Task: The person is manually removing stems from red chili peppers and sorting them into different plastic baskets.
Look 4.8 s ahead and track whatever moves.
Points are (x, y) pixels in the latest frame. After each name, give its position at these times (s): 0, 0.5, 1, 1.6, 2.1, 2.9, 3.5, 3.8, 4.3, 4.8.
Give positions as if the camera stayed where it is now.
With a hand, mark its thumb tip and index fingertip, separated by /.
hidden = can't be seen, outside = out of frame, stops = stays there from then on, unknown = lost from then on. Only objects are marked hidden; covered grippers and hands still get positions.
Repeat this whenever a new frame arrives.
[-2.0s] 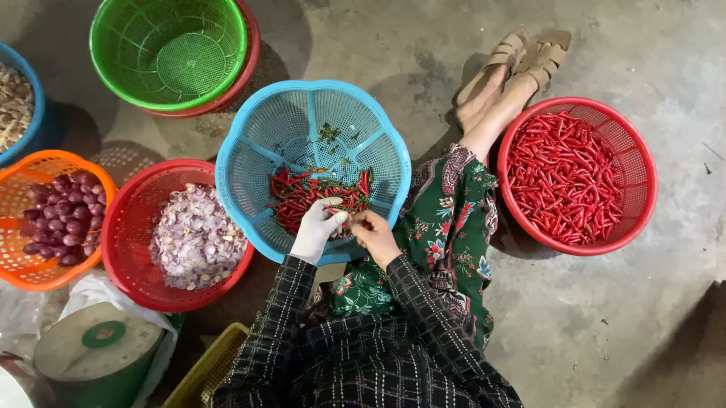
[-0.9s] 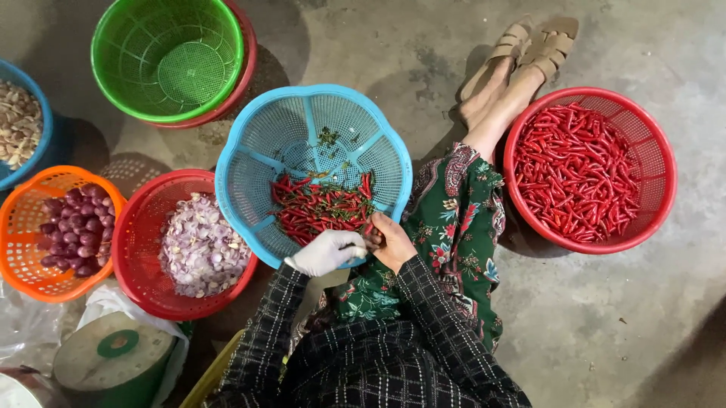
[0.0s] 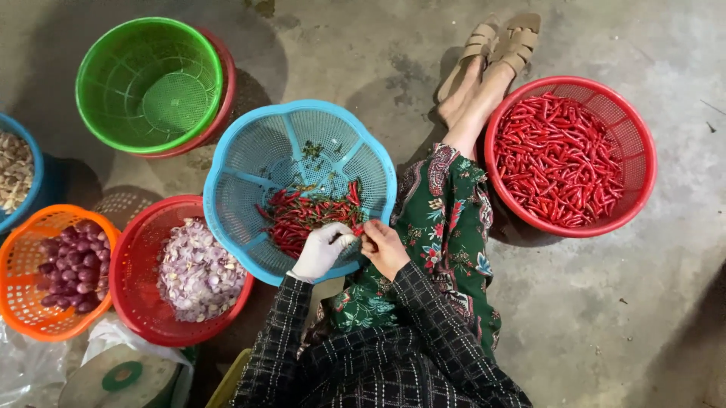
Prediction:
handful of red chili peppers: (363, 232) (388, 235) (377, 227) (392, 232) (384, 222) (384, 232) (384, 227) (382, 232) (383, 233) (381, 240)
left hand: (351, 240)/(352, 235) (359, 200)/(347, 198) (362, 235)/(363, 228) (368, 213)/(372, 213) (353, 210)/(352, 202) (337, 191)/(334, 183) (360, 228)/(364, 222) (358, 238)/(357, 232) (365, 239)/(366, 238) (299, 179)/(297, 178)
right hand: (365, 222)/(362, 226) (383, 216)/(379, 214) (365, 223)/(365, 222) (391, 207)/(387, 217) (368, 220)/(368, 211) (377, 217)/(374, 216) (365, 225)/(367, 218) (362, 231)/(362, 225) (370, 221)/(364, 225) (368, 230)/(362, 229)

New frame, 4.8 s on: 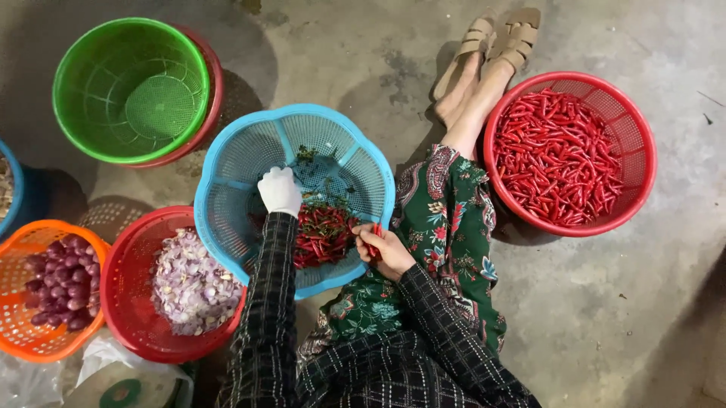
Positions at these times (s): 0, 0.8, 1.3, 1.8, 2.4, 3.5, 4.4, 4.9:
handful of red chili peppers: (374, 240) (365, 243) (365, 239) (370, 235) (370, 248) (375, 246) (373, 239) (402, 239)
left hand: (288, 180)/(287, 179) (305, 193)/(299, 188) (343, 234)/(343, 225) (343, 237)/(345, 242) (296, 211)/(290, 206) (295, 205)/(288, 214) (350, 248)/(351, 244) (312, 197)/(306, 196)
right hand: (361, 231)/(355, 230) (369, 221)/(347, 219) (351, 236)/(347, 226) (361, 227)/(357, 229) (357, 232)/(357, 234) (371, 224)/(366, 230) (359, 231)/(358, 228) (406, 215)/(397, 216)

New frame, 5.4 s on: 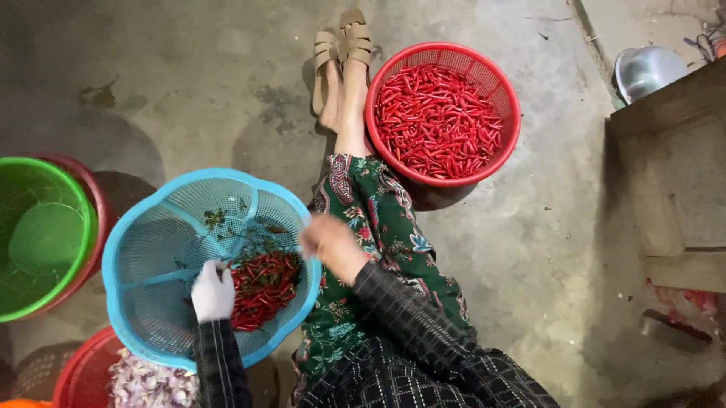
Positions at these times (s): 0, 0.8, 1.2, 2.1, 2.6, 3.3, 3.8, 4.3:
blue scalloped plastic colander: (211, 267) (211, 267) (197, 259) (189, 268) stops
left hand: (228, 274)/(223, 270) (261, 308)/(263, 292) (220, 287)/(217, 279) (249, 288)/(245, 283) (277, 293)/(278, 292) (257, 283)/(256, 275) (283, 296)/(278, 292) (231, 258)/(217, 253)
right hand: (312, 225)/(303, 227) (291, 272)/(286, 273) (293, 309)/(298, 309) (278, 281)/(277, 281) (275, 269)/(283, 277) (272, 279)/(266, 269) (277, 270)/(279, 273) (280, 258)/(286, 261)

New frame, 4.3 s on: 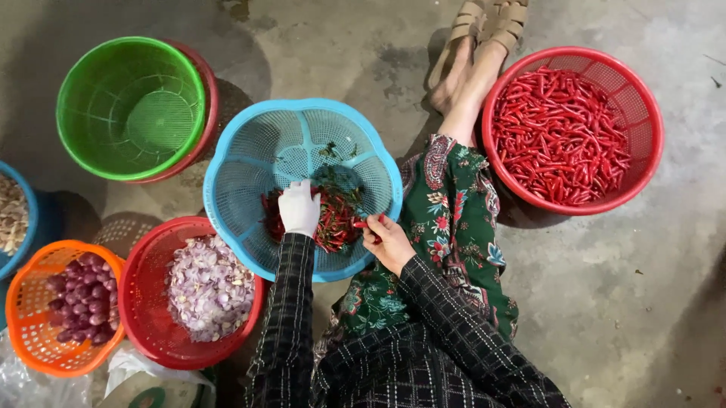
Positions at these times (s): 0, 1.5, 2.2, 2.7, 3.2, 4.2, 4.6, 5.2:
handful of red chili peppers: (363, 227) (364, 242) (375, 241) (371, 227) (374, 237) (369, 234) (372, 235) (366, 237)
left hand: (319, 197)/(309, 187) (326, 218)/(324, 219) (321, 230)/(325, 229) (336, 245)/(339, 237) (347, 239)/(351, 235) (346, 248)/(346, 245) (319, 228)/(313, 228) (347, 249)/(343, 241)
right hand: (367, 216)/(371, 221) (356, 233)/(354, 231) (371, 220)/(366, 228) (353, 227)/(351, 225) (367, 219)/(362, 226) (351, 232)/(352, 230) (360, 228)/(358, 231) (347, 238)/(346, 233)

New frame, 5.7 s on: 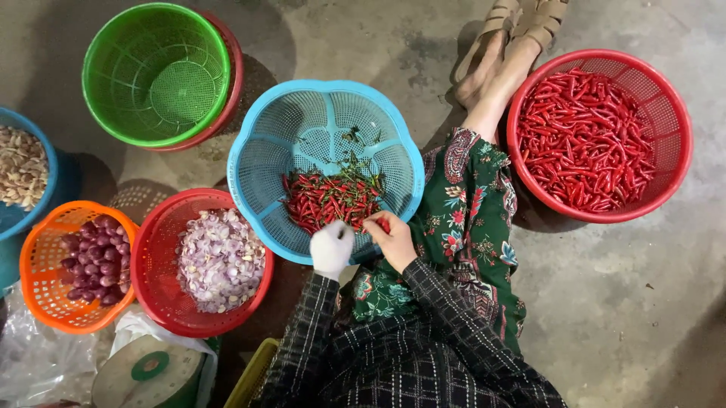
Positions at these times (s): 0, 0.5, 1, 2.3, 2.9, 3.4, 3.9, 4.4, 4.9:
left hand: (351, 229)/(349, 234) (355, 220)/(353, 215) (374, 240)/(376, 240) (356, 235)/(359, 230) (359, 229)/(360, 229) (364, 235)/(366, 229) (360, 234)/(361, 230) (353, 224)/(349, 225) (358, 226)/(351, 229)
right hand: (366, 224)/(366, 223) (366, 223)/(367, 213) (377, 211)/(378, 222) (367, 216)/(372, 222) (368, 217)/(372, 219) (370, 216)/(373, 220) (366, 223)/(364, 221) (363, 232)/(363, 225) (364, 235)/(363, 233)

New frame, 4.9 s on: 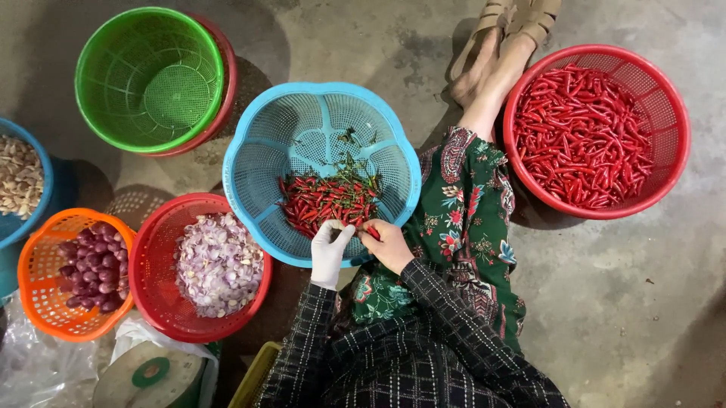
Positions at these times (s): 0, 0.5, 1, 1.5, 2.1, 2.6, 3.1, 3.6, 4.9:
left hand: (354, 225)/(347, 229) (345, 228)/(341, 228) (326, 202)/(325, 200) (355, 231)/(352, 231) (334, 207)/(327, 204) (350, 226)/(349, 222) (350, 227)/(348, 224) (322, 226)/(312, 221) (342, 218)/(327, 216)
right hand: (361, 235)/(359, 233) (361, 243)/(356, 243) (378, 204)/(365, 224) (360, 221)/(361, 221) (369, 215)/(369, 222) (362, 222)/(360, 216) (357, 222)/(360, 225) stops

